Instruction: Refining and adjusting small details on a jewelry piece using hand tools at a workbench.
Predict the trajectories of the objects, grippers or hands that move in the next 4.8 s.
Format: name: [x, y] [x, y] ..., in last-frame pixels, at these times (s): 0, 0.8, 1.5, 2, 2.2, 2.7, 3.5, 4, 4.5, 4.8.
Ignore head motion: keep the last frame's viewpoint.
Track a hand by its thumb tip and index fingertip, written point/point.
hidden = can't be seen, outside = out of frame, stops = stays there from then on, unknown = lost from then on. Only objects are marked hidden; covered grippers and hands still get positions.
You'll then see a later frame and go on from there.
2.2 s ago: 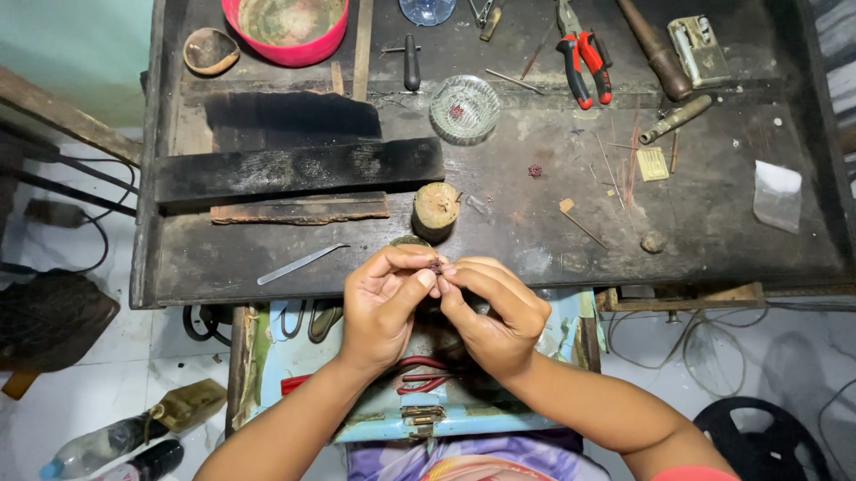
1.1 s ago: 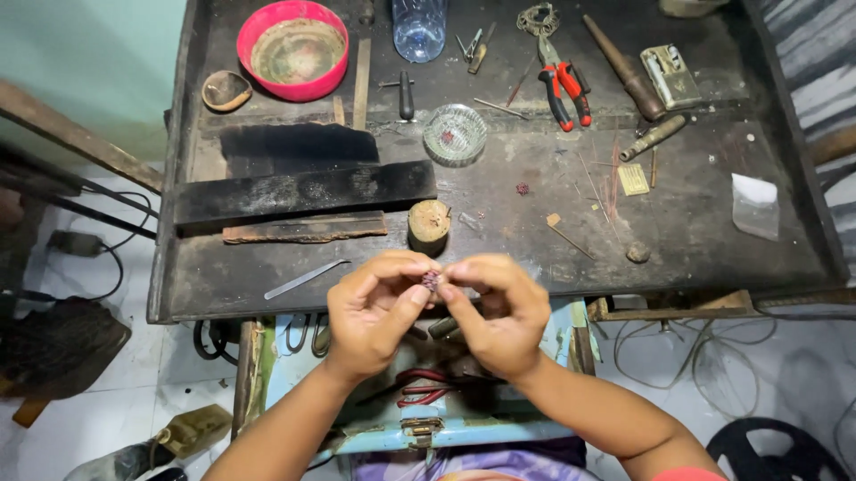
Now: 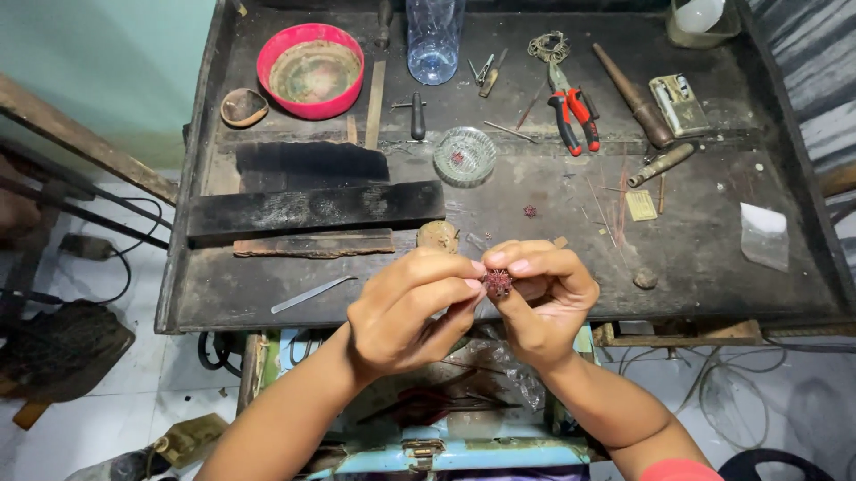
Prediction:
small reddish jewelry piece: [498, 283] [514, 247] [501, 264] [503, 267] [506, 264] [517, 260] [514, 270] [514, 273] [518, 279] [519, 284]
slim red-handled needle-nose pliers: [441, 406] hidden hidden hidden [487, 365] [502, 329] [498, 327] [498, 328] [500, 333] [500, 336]
left hand: [480, 291]/[478, 289] [460, 381]/[469, 384] [452, 408]/[450, 412] [483, 399]/[475, 399] [486, 336]/[493, 368] [510, 336]/[529, 310] [506, 335]/[524, 313] [503, 334]/[523, 320] [506, 339]/[529, 332] [508, 341]/[527, 339]
right hand: [489, 286]/[521, 275] [513, 251]/[528, 244] [498, 264]/[516, 257] [497, 269]/[516, 260] [498, 265]/[517, 256] [517, 259]/[531, 255] [517, 275]/[532, 267] [513, 278]/[533, 271] [515, 283]/[535, 276] [516, 296]/[535, 282]

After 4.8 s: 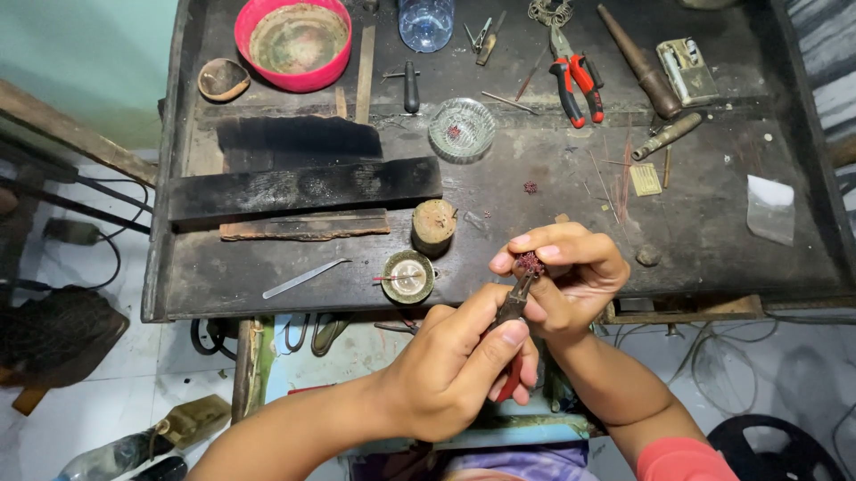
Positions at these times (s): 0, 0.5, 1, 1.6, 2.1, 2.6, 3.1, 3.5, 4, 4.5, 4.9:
small reddish jewelry piece: [528, 266] [530, 266] [527, 267] [526, 267] [522, 267] [533, 261] [532, 270] [522, 285] [515, 288] stops
left hand: [519, 327]/[538, 324] [519, 330]/[539, 323] [517, 328]/[536, 322] [518, 328]/[539, 322] [518, 328]/[538, 319] [539, 393]/[543, 387] [501, 423]/[491, 409] [494, 312]/[496, 293] [491, 315]/[494, 295] [497, 303]/[501, 299] [496, 288]/[498, 291]
right hand: [526, 279]/[546, 263] [527, 275]/[546, 262] [523, 282]/[545, 263] [524, 296]/[544, 266] [524, 297]/[541, 264] [529, 262]/[551, 255] [525, 271]/[549, 261] [517, 288]/[543, 277] [514, 294]/[535, 278] [505, 302]/[534, 282] [512, 316]/[531, 287]

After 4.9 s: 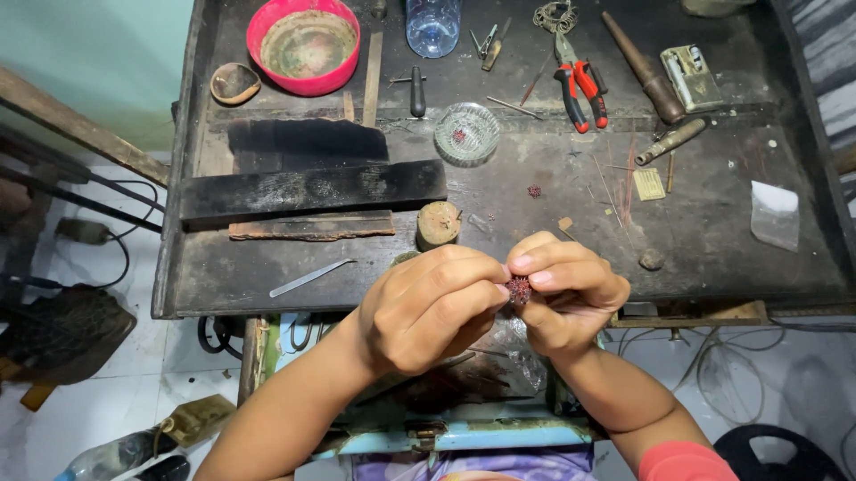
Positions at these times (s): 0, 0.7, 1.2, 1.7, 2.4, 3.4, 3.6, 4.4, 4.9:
left hand: [501, 285]/[503, 289] [494, 296]/[496, 296] [493, 298]/[498, 295] [490, 299]/[500, 293] [492, 290]/[502, 291] [502, 289]/[499, 281] [500, 289]/[498, 287] [500, 290]/[505, 294] [500, 298]/[504, 303]
right hand: [515, 315]/[535, 287] [512, 315]/[532, 292] [510, 313]/[530, 296] [508, 310]/[528, 295] [510, 307]/[530, 292] [515, 286]/[547, 273] [514, 282]/[541, 279] [510, 299]/[535, 292] [508, 314]/[536, 304]

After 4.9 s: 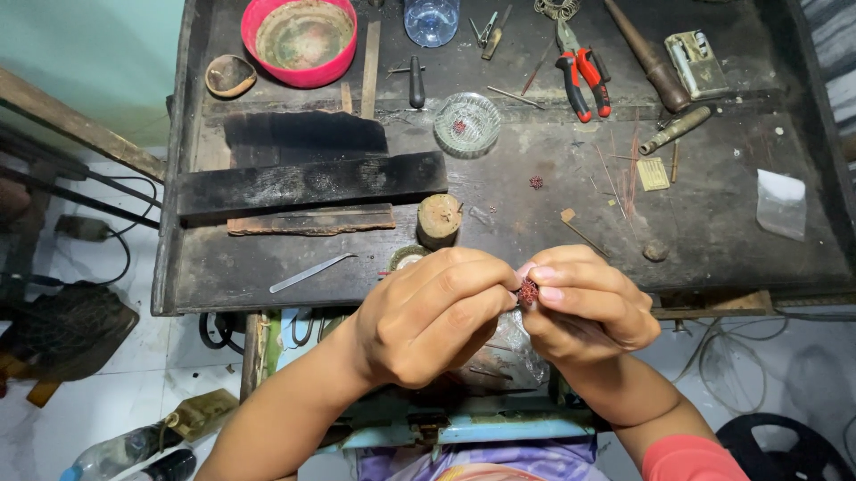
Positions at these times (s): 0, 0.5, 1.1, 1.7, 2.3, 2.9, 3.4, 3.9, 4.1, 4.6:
left hand: [505, 292]/[508, 297] [501, 296]/[507, 293] [494, 302]/[508, 292] [489, 292]/[510, 284] [491, 293]/[496, 278] [497, 291]/[502, 274] [494, 318]/[502, 288] [493, 317]/[507, 290] [493, 315]/[506, 293] [493, 315]/[504, 297]
right hand: [512, 307]/[540, 297] [509, 310]/[538, 297] [508, 314]/[536, 293] [507, 294]/[536, 278] [521, 282]/[545, 276] [526, 283]/[557, 273] [525, 286]/[556, 280] [524, 296]/[550, 287] [527, 301]/[547, 291] [521, 298]/[541, 293]

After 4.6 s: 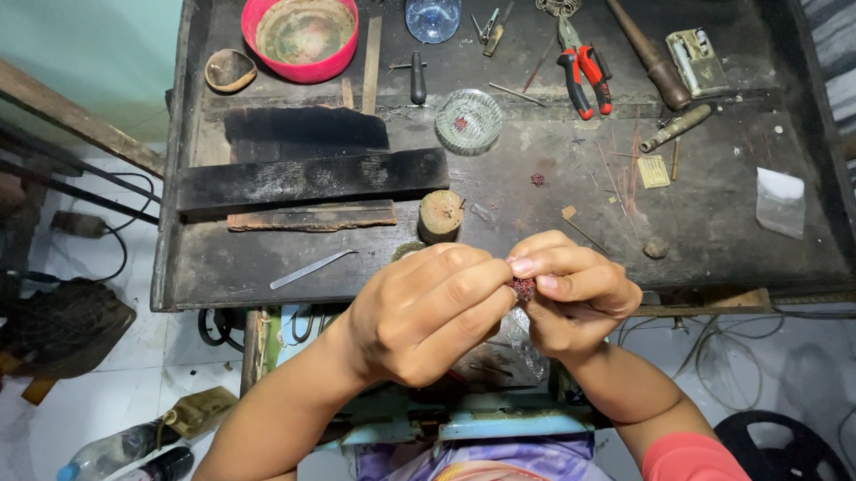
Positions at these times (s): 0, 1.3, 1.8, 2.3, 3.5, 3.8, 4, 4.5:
small reddish jewelry piece: [523, 289] [523, 204] [518, 205] [513, 216] [513, 283] [519, 298] [520, 303] [520, 309]
left hand: [496, 309]/[506, 291] [411, 257]/[394, 219] [385, 274]/[386, 246] [386, 275]/[389, 255] [493, 288]/[496, 282] [494, 305]/[500, 297] [499, 303]/[498, 302] [488, 320]/[497, 309]
right hand: [522, 293]/[543, 288] [519, 204]/[554, 196] [514, 207]/[561, 200] [512, 215]/[559, 212] [503, 292]/[538, 278] [508, 312]/[537, 293] [509, 311]/[538, 297] [514, 325]/[533, 305]

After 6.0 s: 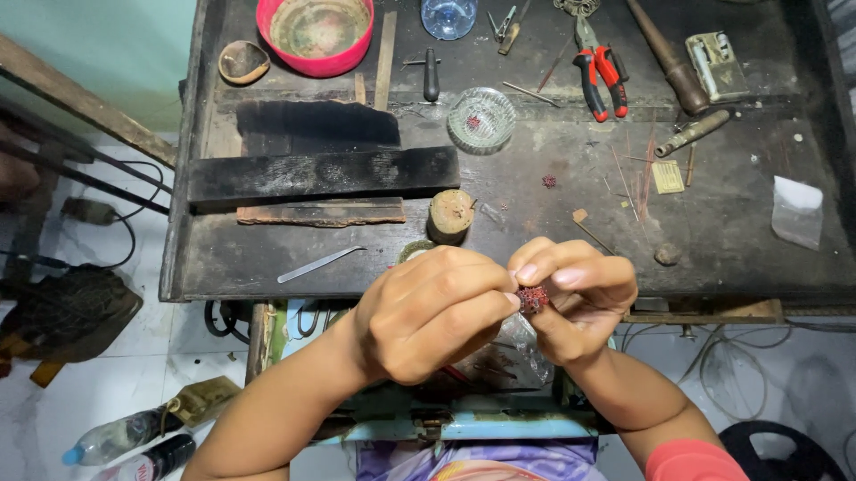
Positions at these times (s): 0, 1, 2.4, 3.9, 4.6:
small reddish jewelry piece: [532, 299] [534, 294] [527, 226] [478, 265] [492, 252]
thin small applicator stick: hidden hidden [401, 268] [399, 267] [378, 254]
left hand: [508, 308]/[514, 304] [506, 321]/[510, 297] [387, 276]/[389, 259] [385, 269]/[391, 267] [374, 260]/[371, 262]
right hand: [526, 315]/[557, 287] [527, 297]/[556, 283] [525, 228]/[583, 198] [484, 271]/[489, 256] [500, 260]/[504, 240]

